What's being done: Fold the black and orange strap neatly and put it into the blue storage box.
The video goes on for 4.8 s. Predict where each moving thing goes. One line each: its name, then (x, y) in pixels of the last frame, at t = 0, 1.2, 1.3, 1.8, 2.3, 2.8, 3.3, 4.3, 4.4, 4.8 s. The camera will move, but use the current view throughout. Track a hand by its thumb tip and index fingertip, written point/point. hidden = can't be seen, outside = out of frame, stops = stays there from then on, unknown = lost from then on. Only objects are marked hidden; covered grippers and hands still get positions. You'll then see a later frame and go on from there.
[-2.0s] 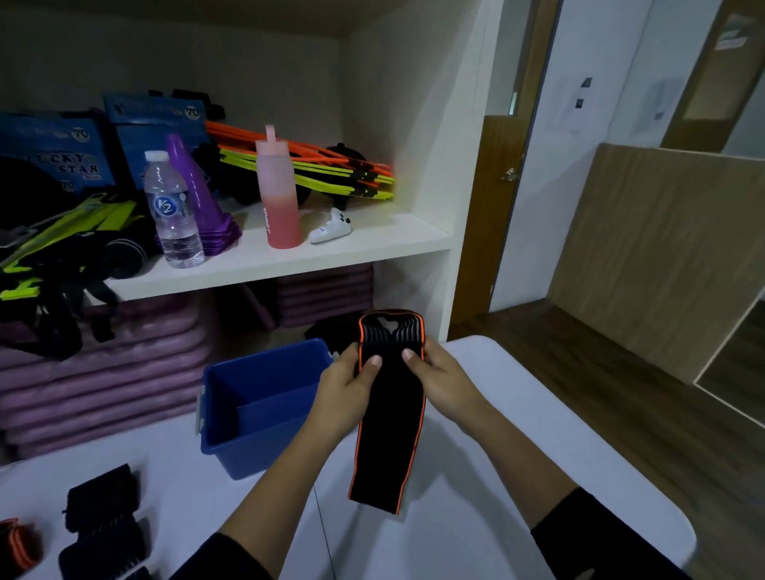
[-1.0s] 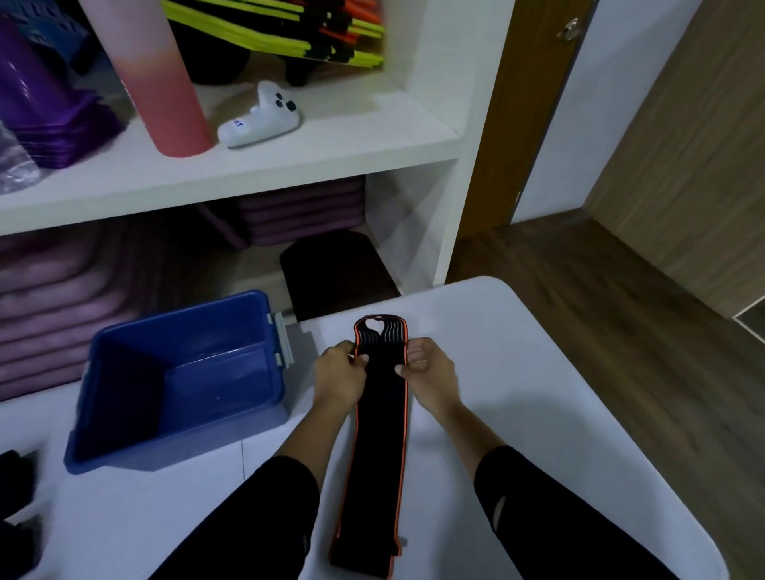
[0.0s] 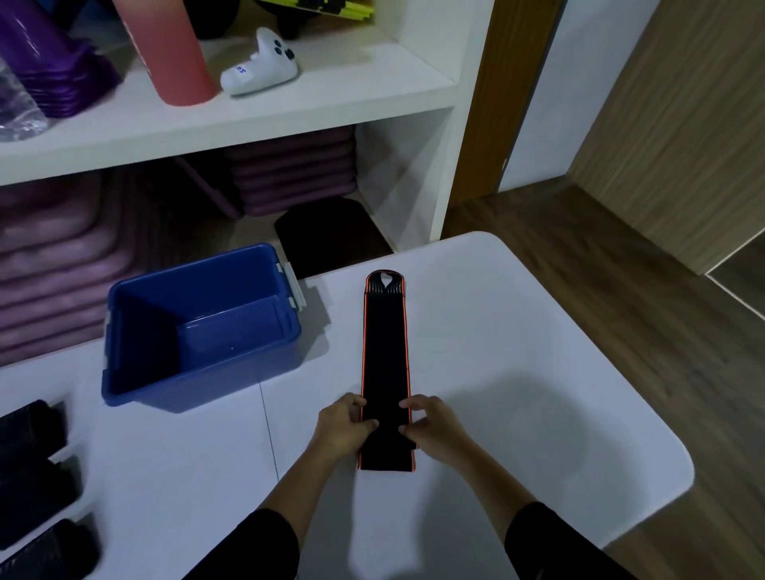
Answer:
left hand: (374, 419)/(367, 403) (371, 437)/(371, 414) (370, 434)/(367, 419) (375, 457)/(377, 429) (369, 425)/(368, 406) (370, 434)/(372, 412) (368, 428)/(366, 397) (365, 390)/(355, 373) (366, 394)/(356, 373) (338, 377)/(339, 358)
right hand: (404, 426)/(401, 403) (399, 439)/(399, 417) (400, 439)/(397, 421) (405, 457)/(396, 433) (395, 422)/(402, 406) (400, 432)/(396, 407) (393, 414)/(387, 403) (381, 391)/(390, 364) (380, 393)/(391, 365) (380, 387)/(384, 359)

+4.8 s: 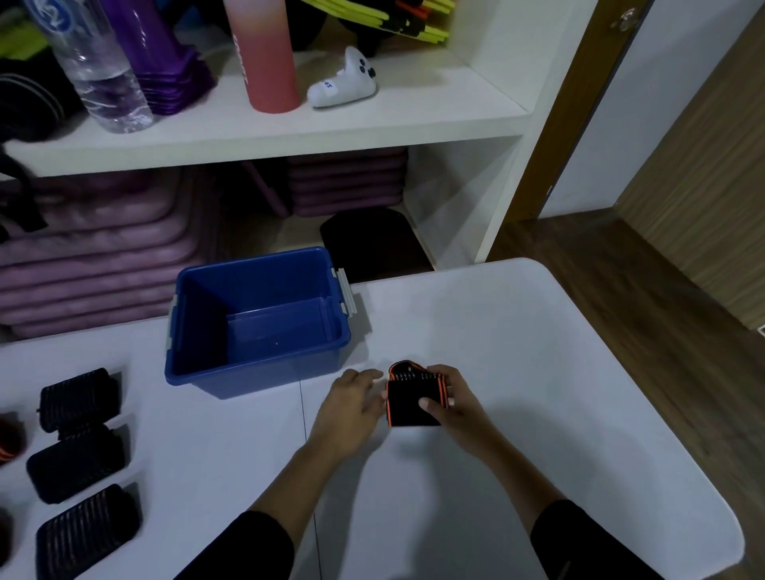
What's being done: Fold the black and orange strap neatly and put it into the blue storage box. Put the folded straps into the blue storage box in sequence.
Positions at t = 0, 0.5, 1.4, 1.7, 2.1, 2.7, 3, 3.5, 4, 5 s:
black and orange strap: (415, 396) (306, 293) (240, 393) (235, 404) (228, 409) stops
folded black striped strap: (86, 531) (86, 531) (86, 531) (86, 531) (86, 531) (105, 520) (108, 525) (100, 539) (127, 383) (247, 356)
blue storage box: (258, 322) (268, 320) (283, 352) (284, 362) stops
left hand: (381, 388)/(382, 369) (216, 327)/(209, 305) (190, 382)/(177, 340) (191, 391)/(177, 349) (105, 429)/(119, 411) (57, 559)/(41, 525) (55, 570)/(40, 531) outside/(35, 539) (38, 451)/(40, 420) (186, 369)/(176, 330)
right hand: (422, 403)/(427, 375) (318, 298)/(323, 265) (247, 397)/(259, 374) (247, 413)/(259, 384) (203, 383)/(199, 374) (109, 521)/(136, 469) (91, 532)/(125, 493) (80, 546)/(106, 514) (120, 388)/(134, 359) (252, 362)/(261, 337)

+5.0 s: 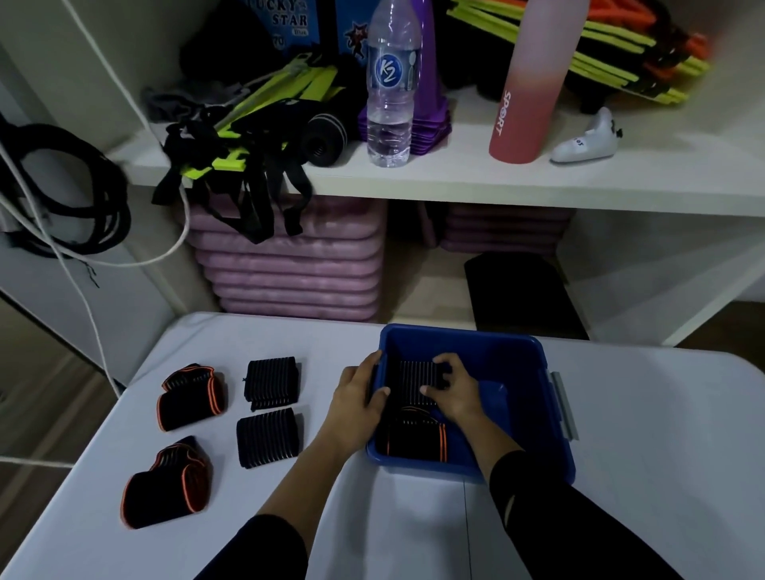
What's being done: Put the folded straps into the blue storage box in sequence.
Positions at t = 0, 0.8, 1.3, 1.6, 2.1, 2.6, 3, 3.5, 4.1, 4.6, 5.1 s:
folded black striped strap: (268, 438) (268, 438) (269, 440) (263, 428) (396, 355) (473, 385) (470, 388) (479, 395) stops
folded black striped strap: (271, 383) (271, 383) (271, 383) (271, 383) (271, 383) (271, 383) (271, 383) (271, 383) (271, 382) (268, 387) (353, 337)
left hand: (383, 385)/(379, 346) (245, 419)/(249, 400) (252, 439)/(249, 415) (249, 428)/(245, 403) (335, 370)/(327, 337) (385, 388)/(378, 347) (387, 386)/(380, 345) (362, 375)/(358, 345) (253, 382)/(248, 362) (255, 401)/(252, 375) (299, 358)/(301, 337)
right hand: (424, 392)/(435, 369) (317, 383)/(306, 371) (273, 433)/(289, 420) (267, 418)/(277, 412) (404, 348)/(412, 330) (483, 380)/(492, 367) (471, 384)/(494, 377) (450, 378)/(489, 358) (280, 376)/(307, 361) (271, 382)/(283, 370) (364, 334)/(376, 316)

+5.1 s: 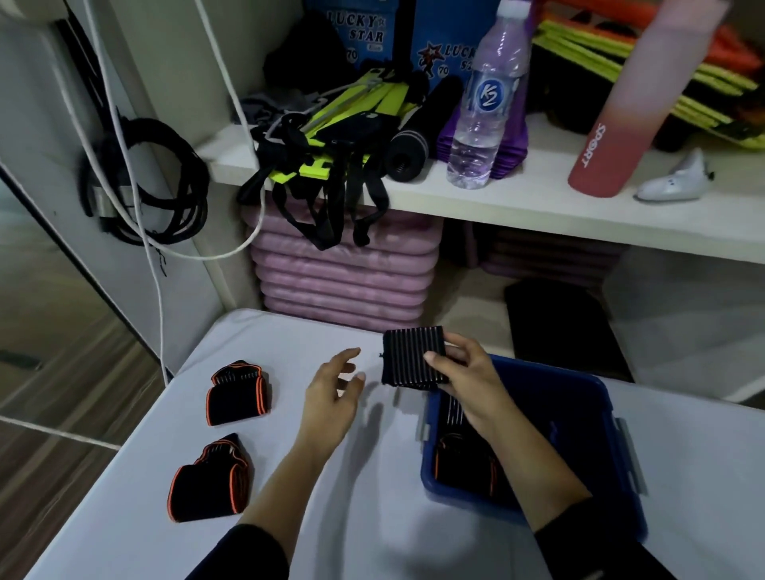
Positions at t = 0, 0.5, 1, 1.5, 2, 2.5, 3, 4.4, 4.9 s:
black and orange strap: (209, 482) (209, 482) (209, 482) (209, 482) (219, 480) (223, 477) (301, 447) (532, 477) (533, 480)
folded black striped strap: (414, 356) (487, 400) (469, 398) stops
left hand: (359, 371)/(363, 349) (433, 396)/(442, 378) (435, 406)/(439, 375) (403, 435)/(411, 415) (186, 482)/(196, 459) (183, 495)/(193, 458) (231, 438)/(244, 417) (447, 438)/(447, 402) (445, 438)/(447, 403)
right hand: (427, 355)/(437, 337) (499, 401)/(517, 398) (473, 401)/(494, 389) (495, 408)/(509, 390) (259, 498)/(283, 454) (204, 496)/(219, 453) (293, 463)/(303, 430) (542, 496)/(545, 427) (526, 483)/(524, 415)

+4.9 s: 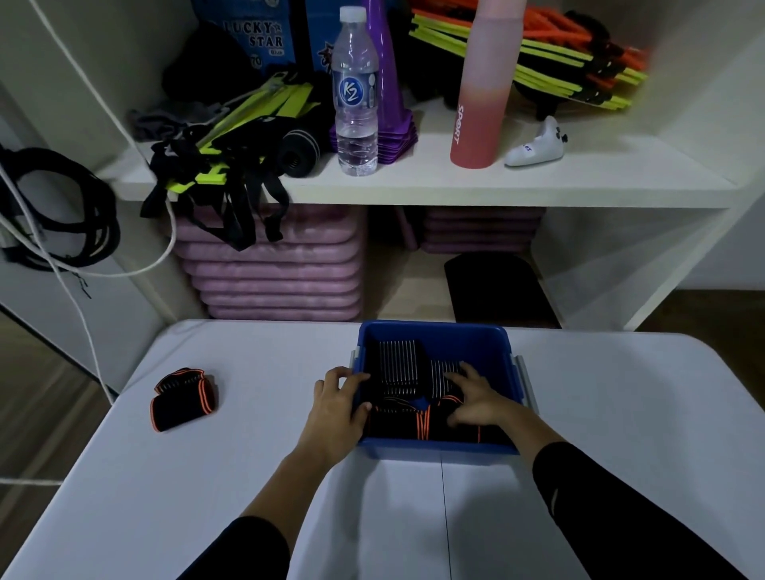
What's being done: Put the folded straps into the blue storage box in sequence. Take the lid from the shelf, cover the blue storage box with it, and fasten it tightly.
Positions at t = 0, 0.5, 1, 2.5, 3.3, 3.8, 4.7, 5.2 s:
black and orange strap: (183, 399) (183, 399) (188, 394) (409, 356) (394, 404) (396, 407) hidden hidden
left hand: (365, 398)/(366, 368) (323, 386)/(328, 365) (167, 404)/(166, 386) (321, 380)/(330, 357) (362, 394)/(358, 360) (363, 395)/(357, 360) (434, 104)/(432, 94) outside
right hand: (447, 425)/(445, 369) (409, 356)/(408, 340) (210, 409)/(227, 382) (397, 362)/(407, 332) (404, 420)/(398, 395) (398, 430)/(399, 392) (509, 103)/(511, 106) outside

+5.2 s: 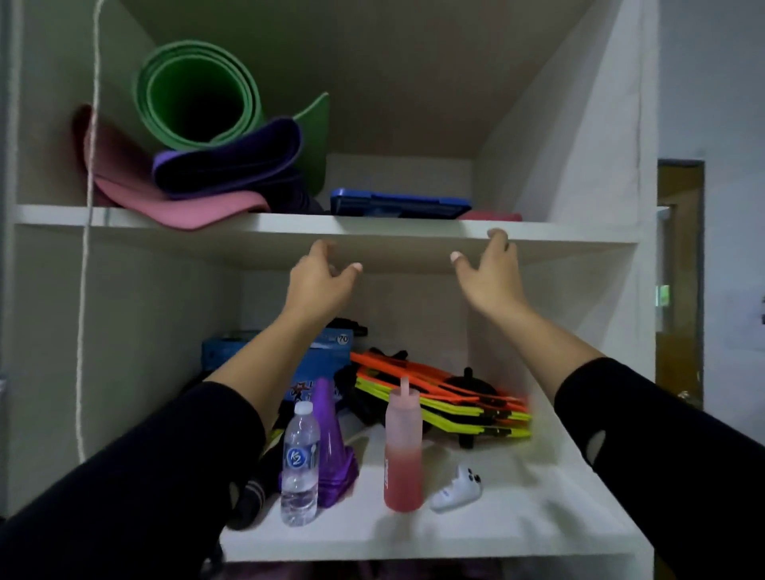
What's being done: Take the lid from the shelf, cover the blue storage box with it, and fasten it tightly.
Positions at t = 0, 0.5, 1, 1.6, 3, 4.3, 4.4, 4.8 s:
blue lid with black handle: (399, 205) (403, 208) (392, 243) outside outside outside stops
left hand: (359, 258)/(337, 237) (363, 197)/(350, 191) (336, 269)/(317, 261) outside outside outside outside outside
right hand: (457, 249)/(489, 228) (443, 203)/(454, 206) (425, 285)/(463, 251) outside outside outside outside outside

